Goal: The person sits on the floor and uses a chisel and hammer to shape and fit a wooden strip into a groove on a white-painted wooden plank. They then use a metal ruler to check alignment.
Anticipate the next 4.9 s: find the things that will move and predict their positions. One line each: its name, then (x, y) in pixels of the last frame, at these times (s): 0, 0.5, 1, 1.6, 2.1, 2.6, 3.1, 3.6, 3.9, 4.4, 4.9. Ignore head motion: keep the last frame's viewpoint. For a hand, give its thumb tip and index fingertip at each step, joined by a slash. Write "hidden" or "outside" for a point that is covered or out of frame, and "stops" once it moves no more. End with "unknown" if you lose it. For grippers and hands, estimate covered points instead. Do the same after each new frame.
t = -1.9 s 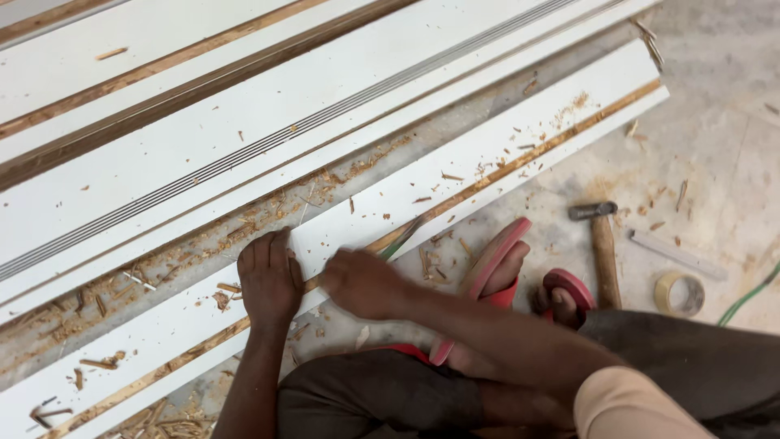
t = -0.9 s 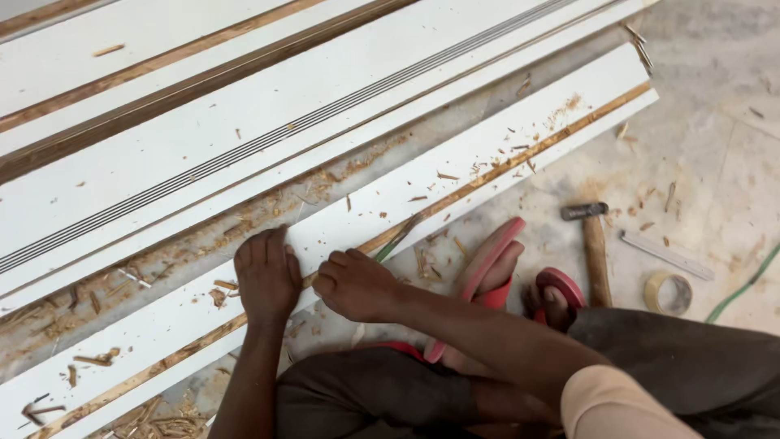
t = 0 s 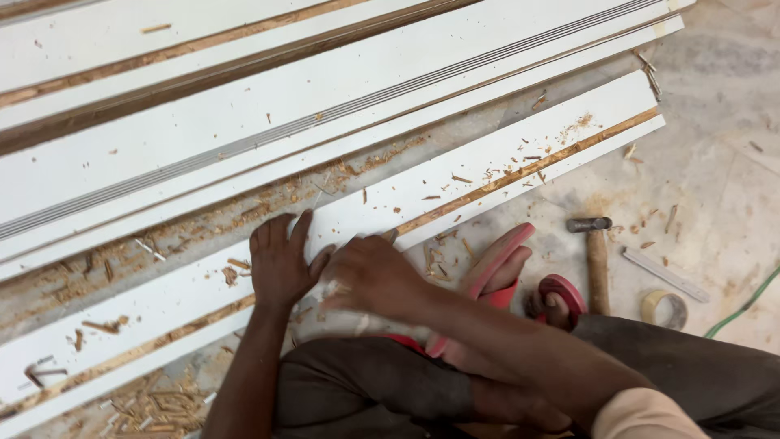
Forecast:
green chisel with taped handle: (363, 257) (456, 228) (375, 236) (515, 174) (519, 173) (490, 176) (526, 170) (518, 135) (555, 137) (556, 143) (558, 149)
wooden-handled ball-peen hammer: (596, 266) (596, 266) (596, 266) (596, 266) (596, 266) (596, 266) (596, 266) (596, 266) (598, 268) outside outside
white grooved plank: (341, 241) (325, 245) (191, 294) (243, 269) stops
left hand: (329, 249)/(305, 212) (332, 286)/(313, 219) (119, 364)/(90, 307) (304, 222)/(286, 204) (306, 218)/(289, 202) (308, 223)/(291, 204) (358, 200)/(352, 182) (548, 149)/(525, 119) (602, 141)/(571, 130) (600, 153)/(565, 129) (590, 163)/(572, 128)
right hand: (327, 310)/(329, 280) (493, 242)/(479, 217) (393, 242)/(394, 222) (528, 176)/(527, 167) (540, 178)/(539, 168) (507, 177)/(506, 168) (549, 156)/(543, 149) (584, 222)/(596, 236) (563, 264)/(577, 262) (696, 179)/(678, 175) outside/(757, 190)

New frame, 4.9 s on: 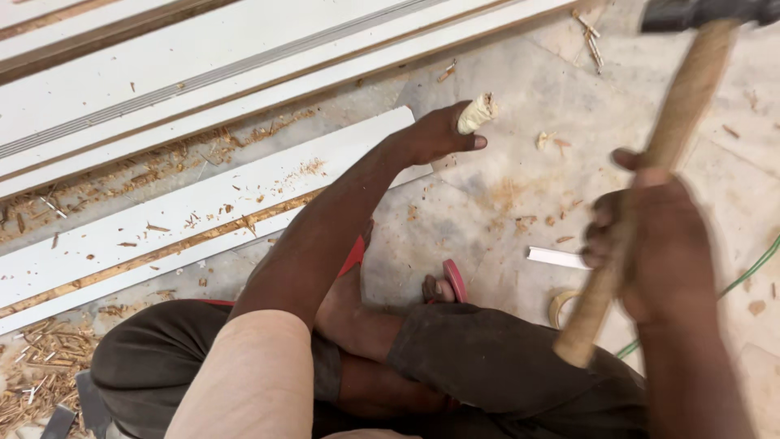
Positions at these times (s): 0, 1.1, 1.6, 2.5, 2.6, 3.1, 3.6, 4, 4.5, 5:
green chisel with taped handle: (458, 129) (457, 140) (454, 140) (451, 138) (449, 137) (445, 139) (436, 140) (415, 138) (438, 128) (439, 132)
wooden-handled ball-peen hammer: (651, 177) (637, 191) (596, 231) (618, 207) (629, 202) (644, 182) (530, 241) (643, 189) (650, 182) (631, 174)
left hand: (484, 144)/(483, 108) (474, 158)/(480, 125) (471, 159)/(475, 134) (480, 153)/(475, 129) (479, 154)/(475, 128) (468, 156)/(470, 129) (455, 157)/(456, 127) (439, 154)/(434, 127) (471, 146)/(462, 127) (459, 153)/(460, 131)
right hand: (633, 179)/(606, 171) (611, 197)/(591, 206) (586, 218)/(571, 219) (611, 197)/(596, 190) (622, 192)/(607, 185) (610, 193)/(600, 193) (510, 231)/(514, 242) (617, 186)/(610, 195) (628, 189)/(613, 198) (602, 196)/(598, 191)

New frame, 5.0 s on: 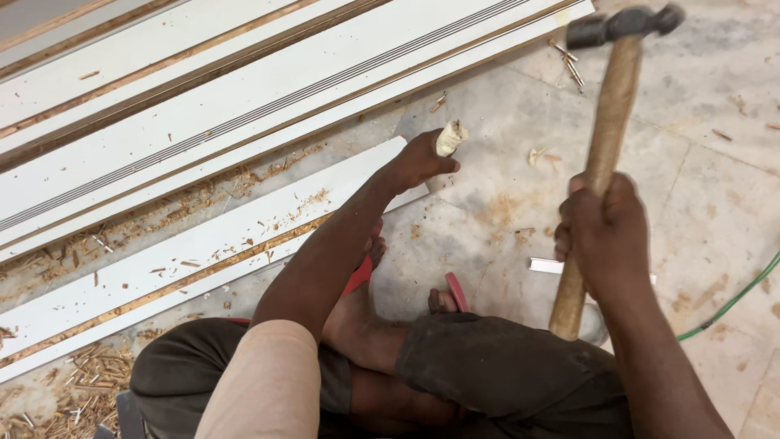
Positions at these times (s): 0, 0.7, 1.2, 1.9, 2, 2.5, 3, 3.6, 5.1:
green chisel with taped handle: (438, 151) (435, 156) (438, 154) (435, 154) (434, 146) (425, 169) (438, 161) (439, 159) (422, 159)
wooden-handled ball-peen hammer: (598, 173) (584, 188) (521, 230) (522, 228) (538, 215) (576, 186) (579, 204) (535, 235) (549, 212)
left hand: (457, 169)/(458, 149) (452, 175)/(453, 150) (456, 170)/(459, 143) (452, 169)/(456, 143) (451, 169)/(455, 143) (438, 190)/(441, 164) (467, 174)/(461, 159) (468, 172)/(465, 148) (434, 166)/(426, 139)
right hand: (578, 196)/(576, 192) (554, 196)/(556, 201) (529, 217)/(536, 212) (529, 215)/(536, 204) (519, 209)/(524, 218) (560, 189)/(559, 194) (561, 197)/(563, 208) (525, 221)/(528, 231) (524, 259)/(525, 246)

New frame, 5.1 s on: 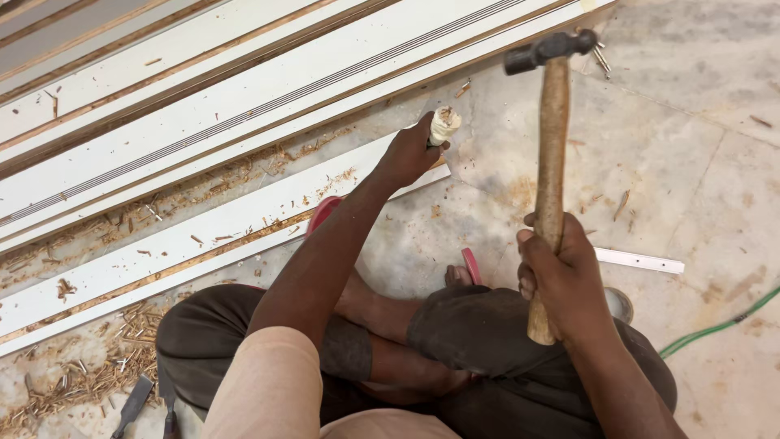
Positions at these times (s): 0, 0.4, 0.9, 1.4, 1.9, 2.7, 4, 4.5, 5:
green chisel with taped handle: (434, 141) (437, 149) (437, 147) (444, 150) (447, 154) (442, 145) (443, 142) (429, 139) (406, 152)
wooden-handled ball-peen hammer: (550, 189) (581, 166) (580, 179) (532, 217) (546, 230) (573, 207) (524, 225) (526, 219) (539, 204)
left hand: (445, 147)/(439, 121) (442, 158)/(437, 147) (440, 156)/(436, 147) (444, 159)/(440, 152) (444, 166)/(443, 160) (446, 157)/(441, 148) (445, 154)/(439, 147) (432, 154)/(427, 149) (411, 164)/(404, 159)
right hand: (521, 235)/(526, 224) (546, 223)/(548, 219) (547, 236)/(550, 231) (511, 248)/(518, 246) (538, 252)/(540, 249) (548, 239)/(553, 238) (508, 254)/(513, 252) (516, 253)/(521, 248) (522, 238)/(526, 235)

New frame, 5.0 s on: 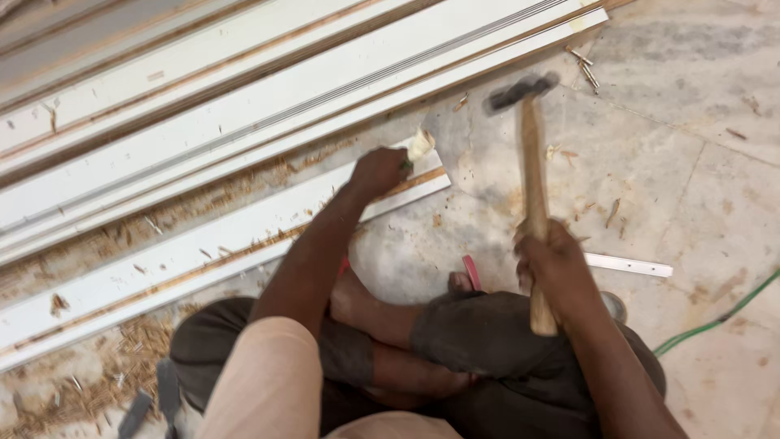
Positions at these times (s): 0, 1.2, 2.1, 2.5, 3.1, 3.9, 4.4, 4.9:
green chisel with taped handle: (406, 161) (435, 155) (439, 157) (436, 159) (434, 166) (439, 148) (443, 150) (445, 151)
wooden-handled ball-peen hammer: (536, 207) (579, 173) (561, 187) (519, 210) (502, 239) (560, 198) (575, 183) (578, 179)
left hand: (411, 173)/(404, 168) (436, 166)/(432, 160) (444, 167)/(435, 161) (444, 166)/(433, 159) (437, 177)/(429, 170) (445, 157)/(437, 150) (446, 160)/(440, 154) (448, 160)/(442, 154)
right hand: (521, 240)/(525, 237) (538, 228)/(543, 224) (538, 226)/(541, 223) (510, 242)/(514, 235) (498, 259)/(504, 257) (539, 217)/(545, 220) (550, 211)/(555, 211) (545, 217)/(550, 213)

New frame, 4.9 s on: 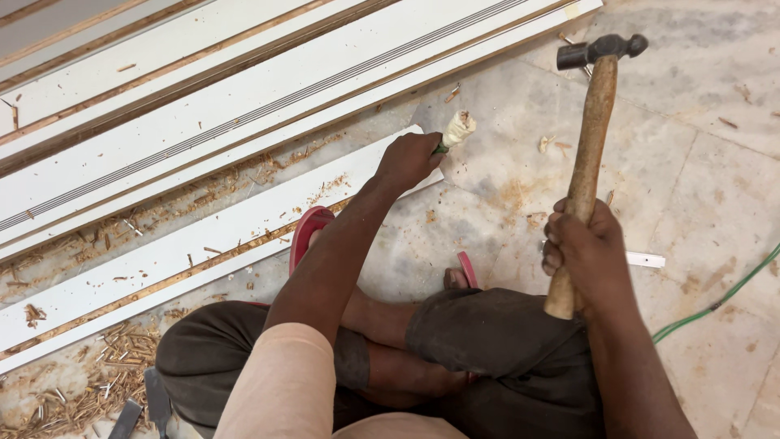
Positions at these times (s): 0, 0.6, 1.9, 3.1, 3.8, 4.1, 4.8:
green chisel with taped handle: (441, 146) (442, 146) (443, 151) (443, 159) (447, 153) (446, 153) (392, 123)
wooden-handled ball-peen hammer: (585, 179) (524, 220) (579, 187) (528, 237) (529, 226) (574, 190) (546, 205)
left hand: (444, 156)/(438, 150) (442, 157)/(438, 152) (443, 162)/(438, 156) (446, 168)/(439, 160) (445, 166)/(440, 161) (443, 167)/(436, 162) (395, 133)/(385, 132)
right hand: (551, 219)/(555, 214) (509, 250)/(511, 247) (537, 231)/(541, 231) (522, 251)/(529, 248) (515, 247)/(522, 245) (529, 232)/(533, 237) (525, 235)/(530, 234)

